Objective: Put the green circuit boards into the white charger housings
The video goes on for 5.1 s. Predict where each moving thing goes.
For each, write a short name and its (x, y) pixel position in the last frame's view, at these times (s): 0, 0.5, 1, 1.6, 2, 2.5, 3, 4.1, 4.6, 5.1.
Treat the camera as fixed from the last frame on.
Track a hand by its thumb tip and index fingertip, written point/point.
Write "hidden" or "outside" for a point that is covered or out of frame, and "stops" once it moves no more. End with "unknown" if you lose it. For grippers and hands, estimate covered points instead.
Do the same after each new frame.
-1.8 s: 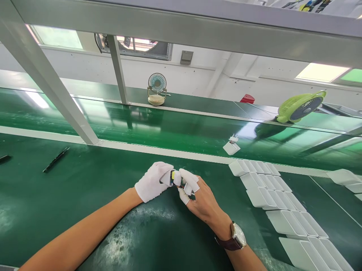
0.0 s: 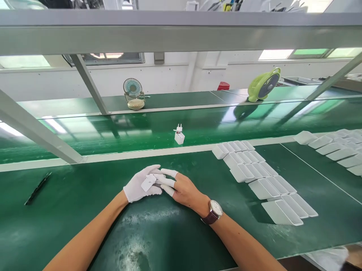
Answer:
white charger housing: (148, 184) (155, 183) (152, 184) (156, 181) (157, 181) (158, 181) (159, 182) stops
left hand: (160, 187)/(161, 167) (150, 171)/(156, 165) (146, 172)/(153, 161) (158, 190)/(159, 171) (158, 187)/(158, 174) (159, 188)/(158, 175) stops
right hand: (164, 185)/(155, 178) (161, 186)/(153, 179) (159, 185)/(151, 182) (162, 186)/(159, 177) (161, 186)/(159, 180) (163, 185)/(161, 179) (162, 188)/(163, 181) (163, 190)/(160, 175) (164, 188)/(164, 184) (164, 189)/(163, 182)

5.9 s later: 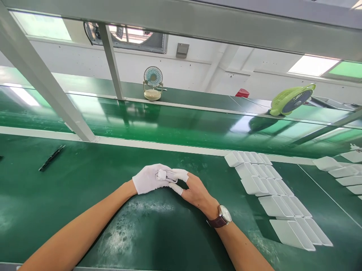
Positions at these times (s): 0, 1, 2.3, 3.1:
green circuit board with white plug cap: (162, 175) (170, 163) (170, 166) (169, 166)
left hand: (171, 183)/(171, 170) (170, 178)/(169, 159) (171, 181)/(174, 164) (168, 174)/(166, 161)
right hand: (171, 184)/(168, 174) (178, 169)/(173, 169) (176, 174)/(169, 173) (174, 178)/(173, 171)

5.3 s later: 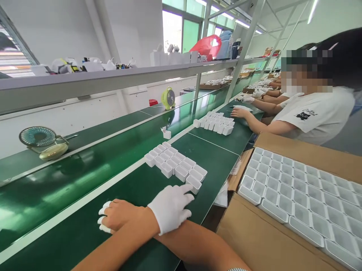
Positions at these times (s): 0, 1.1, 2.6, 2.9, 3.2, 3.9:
white charger housing: (193, 184) (87, 200) (88, 210) (88, 211) stops
left hand: (188, 209)/(190, 201) (93, 208)/(94, 201) (89, 214)/(84, 201) (91, 213)/(87, 202) stops
right hand: (101, 230)/(106, 223) (106, 225)/(109, 219) (110, 212)/(108, 206) (110, 210)/(108, 205) (109, 209)/(108, 205) (108, 208)/(105, 206)

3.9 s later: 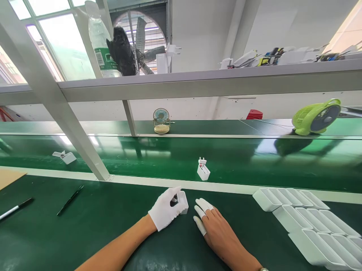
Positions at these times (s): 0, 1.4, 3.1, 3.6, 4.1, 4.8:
white charger housing: (182, 201) (181, 201) (181, 201) (181, 201) (181, 201) (203, 198)
left hand: (183, 205)/(182, 189) (173, 190)/(173, 190) unknown
right hand: (199, 213)/(194, 207) (197, 215)/(190, 203) (197, 209)/(190, 206) (195, 210)/(189, 203) (195, 209)/(189, 205) (202, 207)/(203, 187)

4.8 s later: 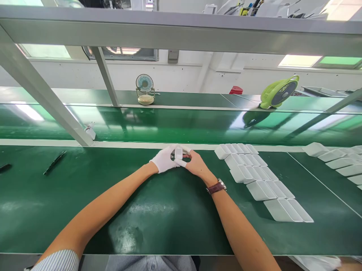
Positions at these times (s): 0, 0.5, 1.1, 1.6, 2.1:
white charger housing: (179, 154) (190, 153) stops
left hand: (180, 162)/(179, 144) (165, 192)/(173, 184) (162, 172)/(164, 169) (140, 163)/(144, 162) (154, 172)/(161, 174)
right hand: (177, 159)/(179, 145) (180, 157)/(177, 153) (173, 164)/(177, 174) (165, 169)/(169, 174) (138, 217)/(150, 211)

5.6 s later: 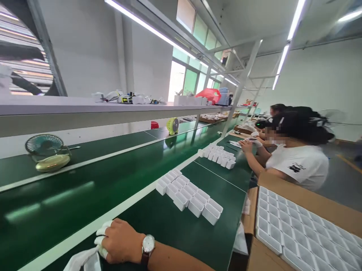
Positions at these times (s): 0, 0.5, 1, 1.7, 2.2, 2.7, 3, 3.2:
white charger housing: hidden hidden (92, 253) (99, 254) (94, 263) (94, 266) (88, 264) (78, 265)
right hand: (101, 253)/(106, 242) (99, 252)/(103, 247) (108, 240)/(103, 239) (115, 243)/(105, 245) (119, 243)/(108, 247) (119, 243)/(107, 247) (111, 253)/(99, 250) (104, 266)/(90, 262)

